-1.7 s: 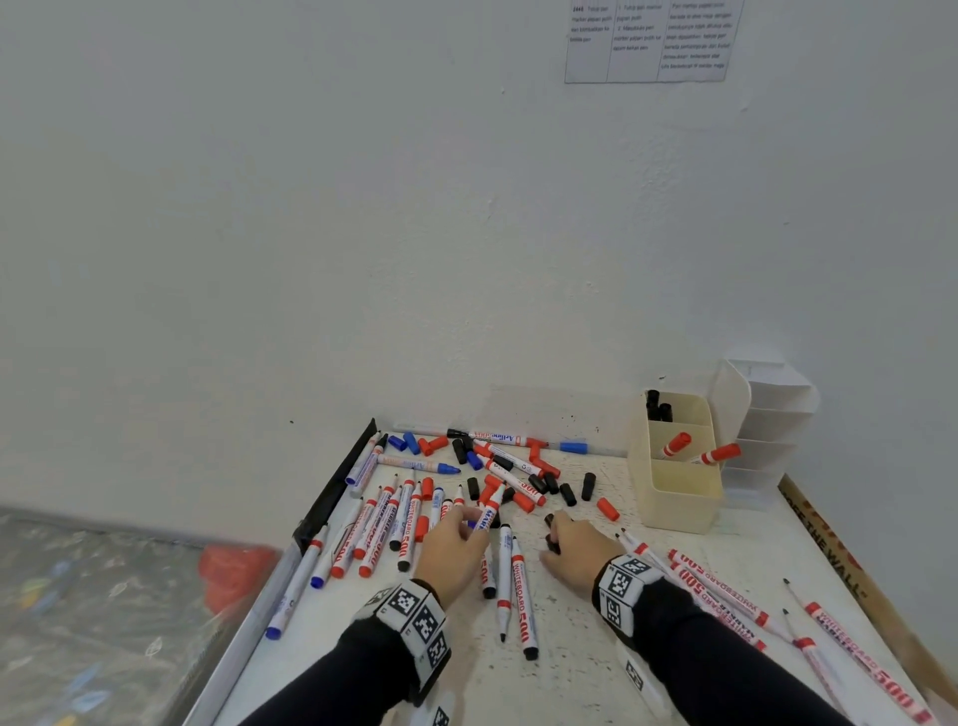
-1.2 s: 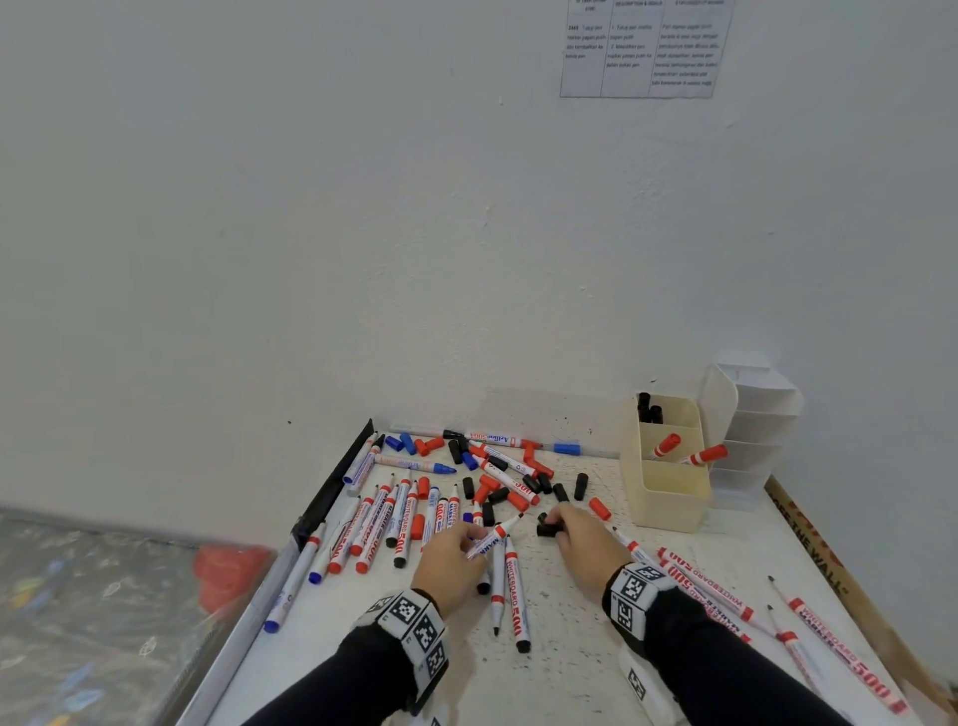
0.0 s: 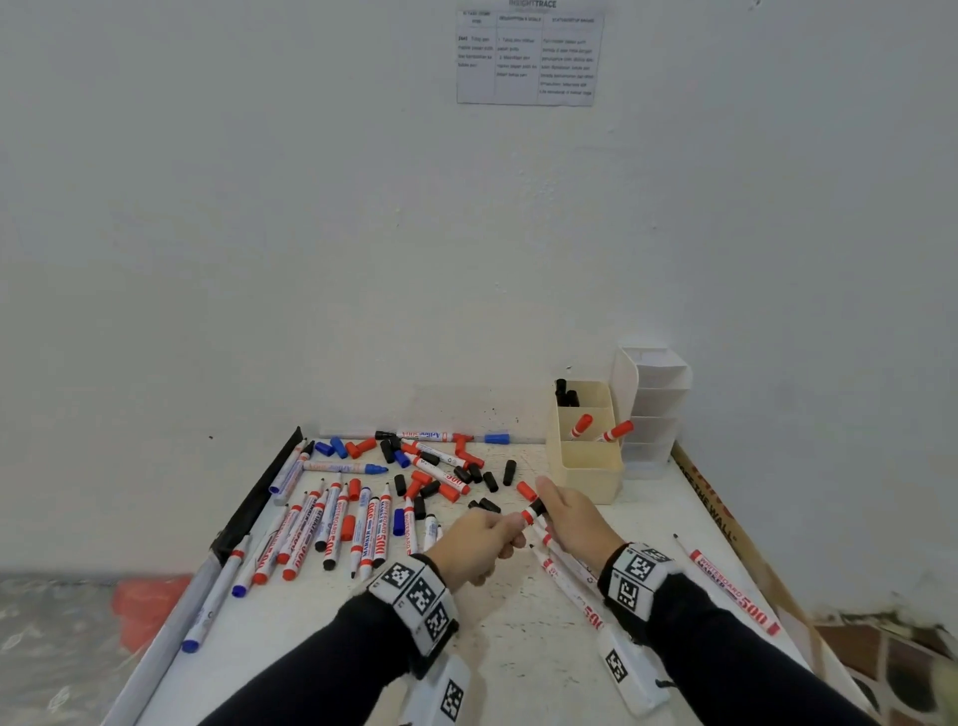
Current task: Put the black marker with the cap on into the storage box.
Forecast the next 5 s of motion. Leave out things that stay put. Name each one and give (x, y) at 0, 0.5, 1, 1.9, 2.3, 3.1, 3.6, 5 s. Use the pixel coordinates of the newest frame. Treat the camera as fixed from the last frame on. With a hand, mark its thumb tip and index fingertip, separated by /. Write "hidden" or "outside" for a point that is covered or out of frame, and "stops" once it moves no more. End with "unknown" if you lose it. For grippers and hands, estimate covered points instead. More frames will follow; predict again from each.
black marker: (522, 519) (585, 483) (625, 385) (583, 399) stops
black marker cap: (537, 507) (612, 446) (640, 380) (583, 396) stops
black marker: (566, 587) (566, 587) (558, 591) (428, 487) (417, 497) (454, 503) (497, 504) (613, 377)
black marker cap: hidden hidden hidden (489, 504) (489, 488) (480, 485) (519, 491) (628, 360)
black marker: (576, 565) (576, 565) (576, 565) (576, 565) (576, 565) (576, 565) (576, 565) (558, 555)
left hand: (520, 507)/(521, 543) (559, 531)/(549, 529) (554, 558)/(554, 552) (434, 497)/(426, 478) (416, 507)/(416, 487) (431, 508)/(452, 497) (500, 502)/(502, 507) (552, 515)/(541, 534)
right hand: (535, 473)/(543, 511) (611, 426)/(605, 445) (636, 380)/(633, 369) (504, 454)/(493, 448) (494, 487)/(480, 476) (487, 475)/(476, 474) (508, 465)/(521, 495) (621, 360)/(618, 353)

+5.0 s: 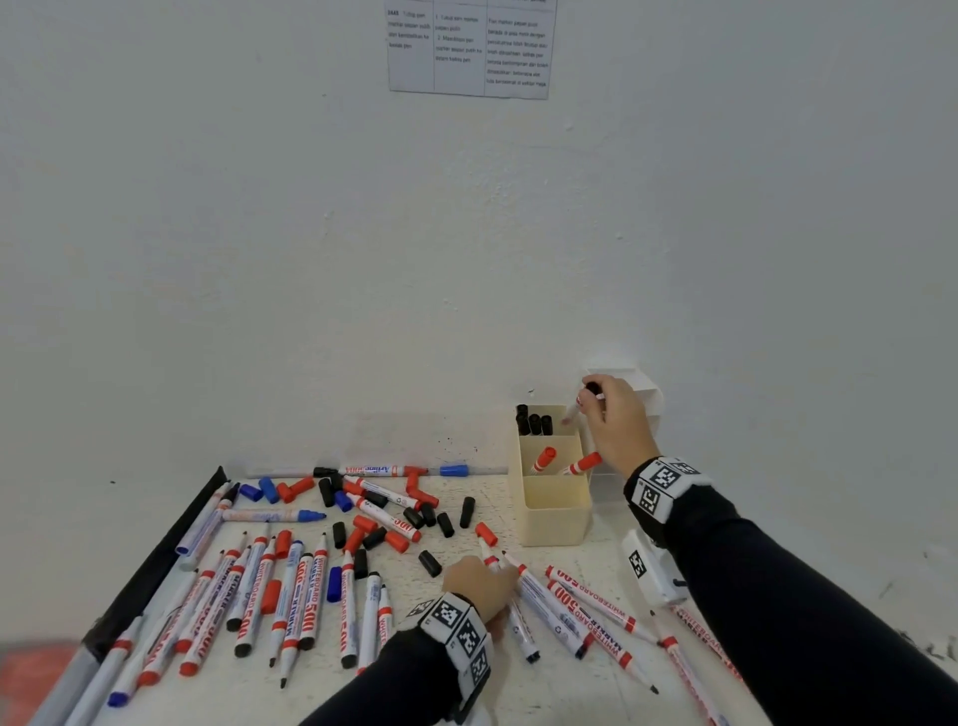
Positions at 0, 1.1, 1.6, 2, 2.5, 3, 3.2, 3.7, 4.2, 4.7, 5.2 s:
black marker: (576, 407) (542, 428) (542, 428) (542, 428) (542, 428) (542, 428) (542, 428) (542, 428) hidden hidden hidden
black marker cap: (593, 388) (541, 425) (541, 425) (541, 425) (541, 425) (541, 425) (541, 425) (541, 425) hidden hidden hidden
black marker: (518, 621) (330, 546) (359, 576) (379, 604) (410, 602) (486, 457) (540, 403) (561, 407) (558, 416) (555, 424) (555, 424)
black marker cap: (430, 563) (423, 560) (392, 543) (409, 580) (427, 585) (529, 432) (575, 386) (569, 390) (562, 406) (555, 421) (555, 421)
black marker: (351, 664) (351, 664) (351, 664) (351, 664) (351, 664) (351, 664) (351, 664) (392, 628) (379, 512) (308, 534) (332, 574)
black marker cap: hidden hidden hidden hidden hidden hidden hidden hidden (433, 524) (429, 522) (398, 523)
left hand: (512, 568)/(500, 593) (328, 544)/(327, 540) (341, 602)/(342, 577) (388, 602)/(387, 584) (413, 605)/(417, 638) (406, 641)/(396, 604) (418, 622)/(411, 595) (398, 619)/(416, 587) (404, 505)/(403, 490) (331, 524)/(329, 515) (343, 582)/(348, 558)
right hand: (585, 387)/(582, 378) (421, 566)/(423, 547) (394, 540)/(375, 529) (407, 544)/(420, 589) (425, 550)/(429, 590) (520, 424)/(520, 429) (567, 385)/(565, 372) (568, 390)/(562, 386) (526, 416)/(523, 408) (431, 546)/(433, 529) (403, 531)/(396, 517)

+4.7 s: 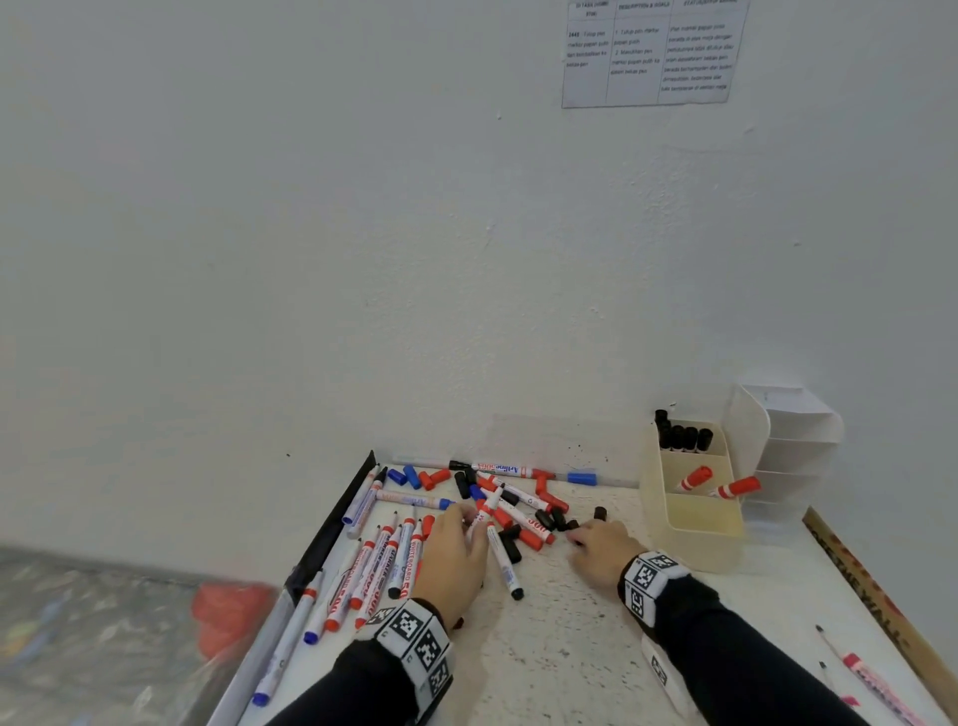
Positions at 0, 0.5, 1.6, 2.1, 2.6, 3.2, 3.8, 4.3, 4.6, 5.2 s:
black marker: (477, 522) (497, 562) (632, 595) (701, 572) (766, 421) (715, 444) stops
black marker cap: (572, 527) (555, 524) (647, 583) (728, 519) (816, 392) (715, 438) stops
black marker: (543, 658) (543, 658) (543, 658) (543, 658) (653, 643) (541, 553) (459, 524) (449, 547) (492, 564) (523, 588)
black marker cap: hidden hidden hidden hidden hidden hidden (513, 535) (534, 528) (547, 524) (568, 554)
left hand: (483, 515)/(479, 507) (492, 572)/(495, 550) (624, 583)/(631, 615) (671, 613)/(662, 609) (668, 652)/(643, 612) (551, 569)/(535, 545) (461, 546)/(451, 523) (452, 567)/(446, 540) (482, 589)/(484, 559) (504, 608)/(515, 577)
right hand: (568, 551)/(566, 534) (548, 532)/(543, 518) (635, 539)/(648, 587) (716, 484)/(706, 503) (802, 380)/(793, 377) (718, 436)/(707, 435) (523, 543)/(499, 522) (547, 566)/(538, 558) (548, 538)/(540, 525) (562, 565)/(548, 549)

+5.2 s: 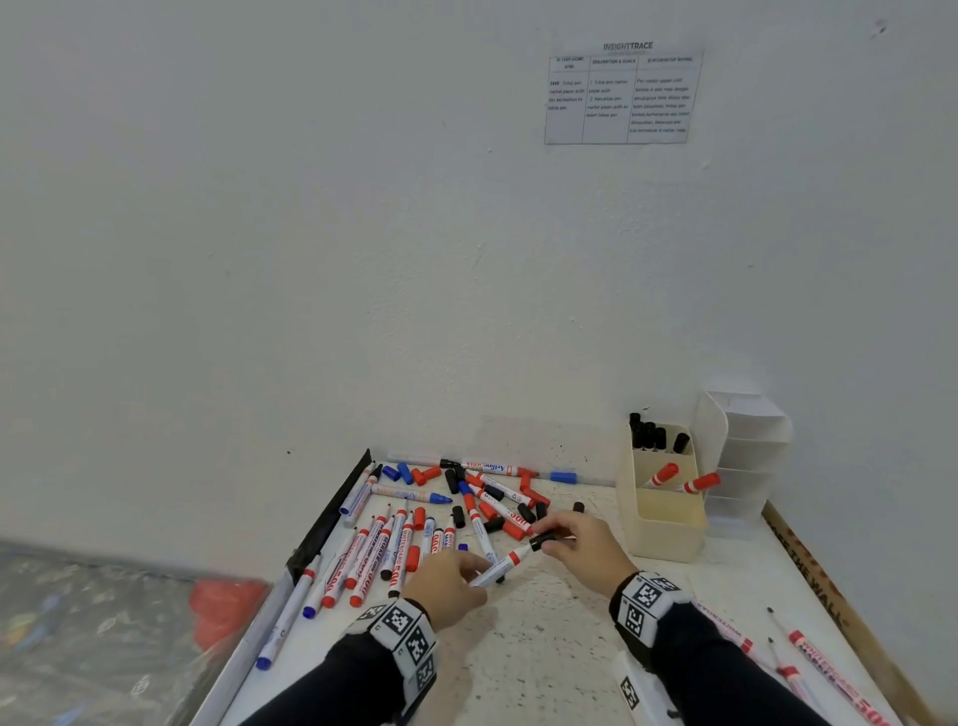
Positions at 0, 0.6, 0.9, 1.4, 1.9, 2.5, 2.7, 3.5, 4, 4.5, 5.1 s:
black marker: (503, 566) (545, 544) (555, 522) (662, 420) (657, 434) hidden hidden hidden hidden hidden hidden
black marker cap: (545, 537) (560, 531) (566, 512) (701, 394) (663, 422) hidden hidden hidden hidden hidden hidden
black marker: (481, 534) (481, 534) (481, 534) (481, 534) (487, 516) (465, 527) (458, 517) (462, 520) (503, 546) (583, 544) (686, 569)
black marker cap: hidden hidden hidden hidden hidden hidden hidden (544, 507) (537, 530) (595, 536) (717, 538)
black marker cap: hidden hidden hidden hidden hidden hidden hidden hidden hidden (550, 533) (553, 565)
left hand: (486, 585)/(497, 559) (539, 536)/(537, 574) (547, 513)/(559, 554) (501, 547)/(492, 535) (492, 538)/(481, 525) (470, 534)/(454, 519) (462, 546)/(448, 517) (458, 544)/(459, 522) (485, 561)/(493, 541) (574, 545)/(571, 571) (572, 588)/(569, 550)
right hand: (539, 548)/(526, 532) (556, 497)/(565, 537) (555, 488)/(569, 515) (693, 391)/(690, 390) (668, 425)/(664, 416) (599, 457)/(587, 457) (564, 515)/(550, 507) (543, 510)/(534, 491) (540, 533)/(518, 523) (587, 502)/(600, 543) (713, 510)/(718, 549)

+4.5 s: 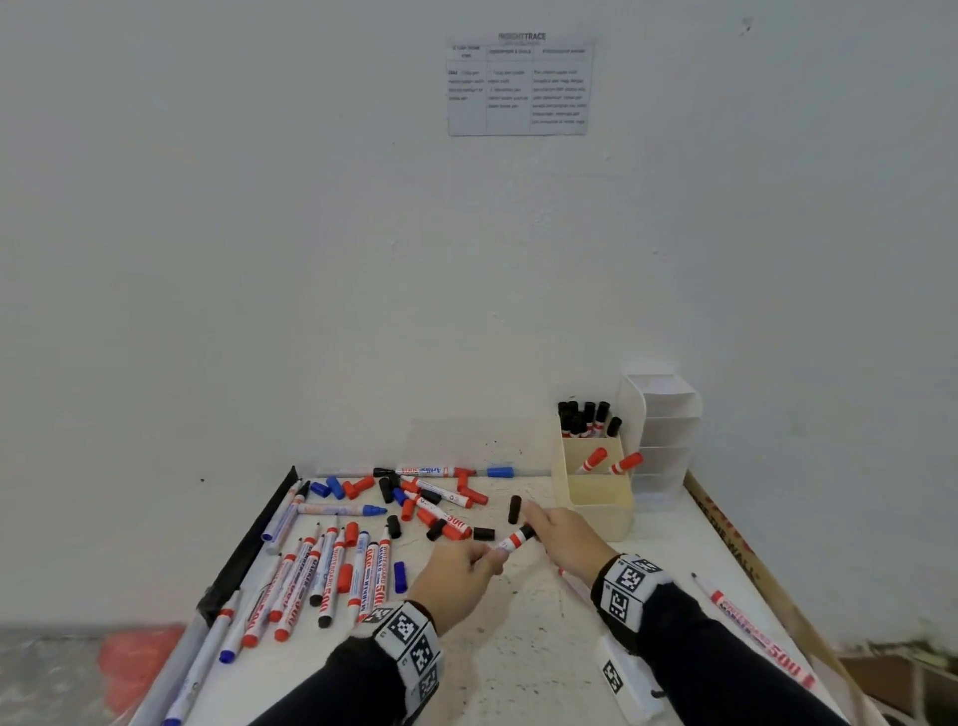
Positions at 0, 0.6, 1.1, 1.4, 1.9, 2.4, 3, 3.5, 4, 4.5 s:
black marker: (510, 542) (601, 550) (600, 467) (620, 406) (597, 412) hidden hidden hidden hidden hidden
black marker cap: (528, 530) (642, 516) (636, 447) (645, 394) (600, 403) hidden hidden hidden hidden hidden
black marker: (595, 599) (595, 599) (595, 599) (595, 599) (595, 599) (595, 599) (551, 565) (506, 556) (491, 596) (523, 591)
black marker cap: (484, 533) (491, 564) (496, 587) (486, 568) (478, 552) (477, 561) (475, 572) (462, 576) (470, 600) hidden
left hand: (508, 542)/(507, 569) (511, 584)/(508, 546) (495, 593)/(503, 566) (490, 572)/(497, 549) (490, 551)/(483, 540) (495, 547)/(484, 543) (487, 567)/(480, 543) (477, 576)/(469, 558) (477, 574)/(482, 608) (524, 541)/(508, 569)
right hand: (519, 496)/(533, 536) (637, 489)/(643, 527) (638, 435)/(633, 441) (643, 393)/(636, 382) (601, 411)/(597, 401) (554, 464)/(552, 470) (558, 569)/(564, 557) (518, 546)/(507, 540) (493, 596)/(485, 576) (525, 578)/(532, 619)

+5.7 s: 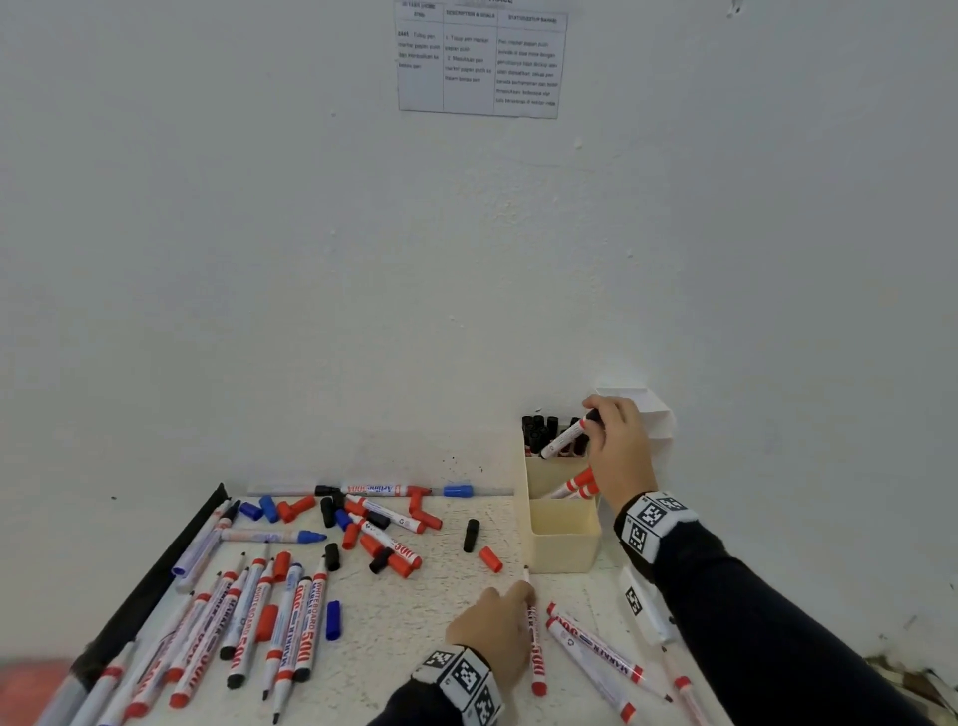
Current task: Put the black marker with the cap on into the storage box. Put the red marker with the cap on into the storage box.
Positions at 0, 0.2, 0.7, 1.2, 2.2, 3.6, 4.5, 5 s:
black marker cap: (594, 416) (587, 410) (563, 426) hidden hidden hidden hidden hidden
red marker: (534, 641) (539, 648) (502, 625) (408, 595) (410, 603) (714, 645) (563, 487) (575, 482)
red marker cap: (489, 558) (489, 558) (489, 558) (469, 556) (451, 564) (726, 576) (575, 480) (587, 474)
red marker: (590, 669) (590, 669) (590, 669) hidden hidden (646, 718) (429, 587) (314, 588)
left hand: (528, 614)/(534, 592) (537, 610)/(534, 593) (523, 621)/(519, 613) (424, 598)/(422, 564) (383, 608)/(413, 591) (615, 685)/(639, 668) (443, 587)/(433, 570) (322, 585)/(313, 571)
right hand: (593, 416)/(583, 403) (588, 410)/(574, 391) (568, 454)/(557, 435) (472, 549)/(458, 524) (450, 573)/(437, 555) (721, 541)/(729, 580) (576, 482)/(569, 469) (396, 582)/(387, 553)

